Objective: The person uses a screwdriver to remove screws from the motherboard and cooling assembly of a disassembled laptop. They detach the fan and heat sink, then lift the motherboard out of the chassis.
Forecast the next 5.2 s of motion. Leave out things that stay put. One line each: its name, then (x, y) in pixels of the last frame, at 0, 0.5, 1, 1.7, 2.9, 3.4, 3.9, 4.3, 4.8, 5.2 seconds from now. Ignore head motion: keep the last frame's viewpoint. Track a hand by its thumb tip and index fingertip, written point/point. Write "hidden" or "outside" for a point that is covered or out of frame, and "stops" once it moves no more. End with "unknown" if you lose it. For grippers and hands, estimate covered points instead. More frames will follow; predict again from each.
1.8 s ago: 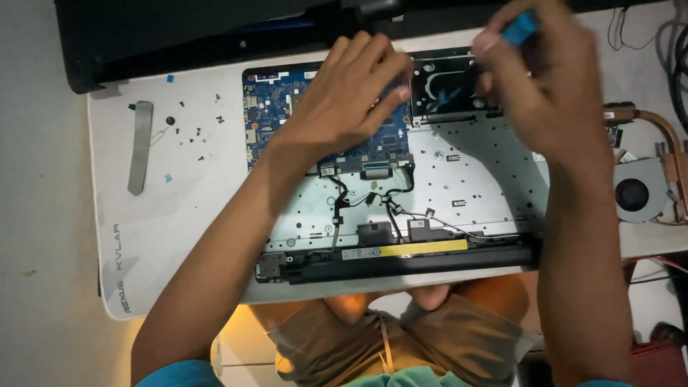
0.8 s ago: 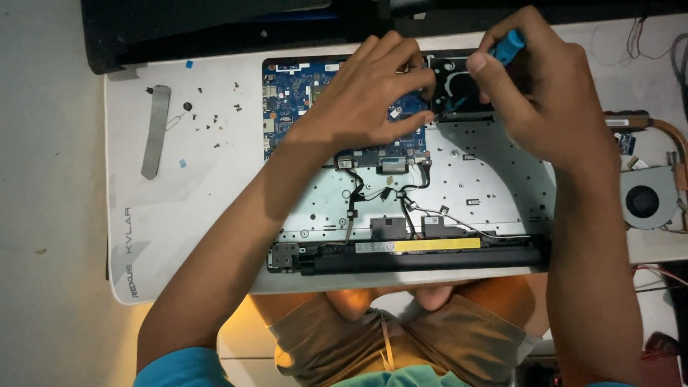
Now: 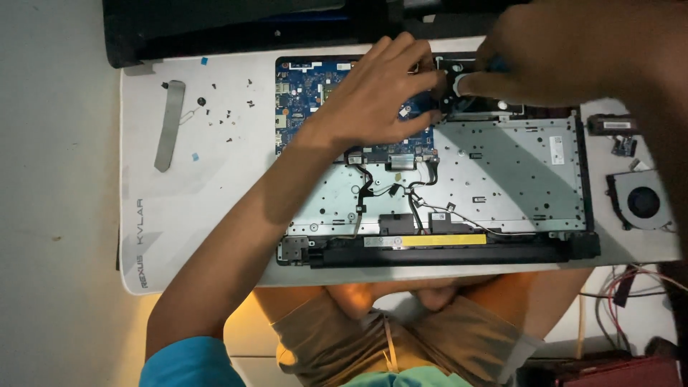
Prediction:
blue and black screwdriver: (476, 88) (454, 84) (459, 96) (465, 82) (473, 79) (466, 85) (475, 79) (469, 87) (471, 79) (470, 85)
left hand: (435, 114)/(426, 90) (422, 111)/(426, 95) (448, 124)/(442, 104) (422, 110)/(437, 92) (425, 113)/(443, 98) (433, 108)/(436, 98) stops
right hand: (478, 82)/(506, 84) (466, 100)/(496, 100) (464, 115)/(453, 90) (459, 72)/(479, 46) (469, 91)/(481, 41) (476, 82)/(475, 51) (463, 85)/(482, 39) (459, 66)/(481, 41) (463, 80)/(484, 36) (461, 67)/(486, 38)

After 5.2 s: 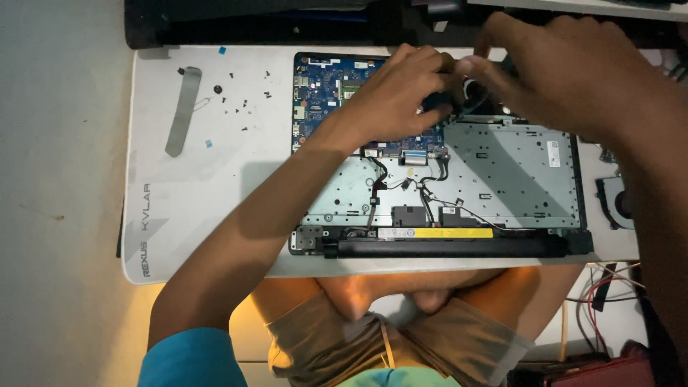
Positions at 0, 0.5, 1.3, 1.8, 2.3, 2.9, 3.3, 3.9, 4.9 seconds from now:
blue and black screwdriver: (484, 90) (495, 91) (508, 43) (580, 41) (601, 54) (520, 65) (585, 67) (567, 79) (564, 80)
left hand: (444, 111)/(454, 100) (451, 119)/(455, 108) (323, 72)/(317, 66) (305, 102)/(308, 89) (469, 132)/(464, 70) (476, 135)/(456, 69) (471, 142)/(469, 70) (471, 139)/(469, 72) (475, 138)/(473, 70)
right hand: (478, 72)/(499, 49) (499, 76)/(509, 64) (529, 46)/(528, 45) (618, 30)/(603, 29) (644, 36)/(629, 41) (534, 51)/(541, 57) (610, 37)/(616, 58) (573, 47)/(592, 71) (573, 51)/(586, 67)

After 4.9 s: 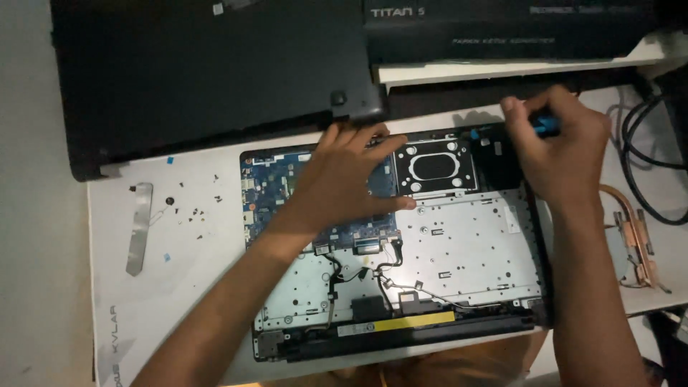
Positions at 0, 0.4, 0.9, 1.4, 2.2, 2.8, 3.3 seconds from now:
blue and black screwdriver: (503, 130) (500, 129) (501, 129) (487, 121) (465, 108) (459, 109) (462, 116)
left hand: (415, 207)/(405, 133) (416, 209)/(406, 134) (416, 208)/(408, 136) (417, 205)/(412, 134) (443, 148)/(442, 129) (431, 130)/(447, 134) (436, 143)/(435, 130)
right hand: (506, 100)/(523, 116) (500, 103)/(521, 118) (498, 103)/(519, 120) (482, 117)/(504, 122) (476, 112)/(491, 122) (463, 91)/(478, 93) (465, 103)/(484, 103)

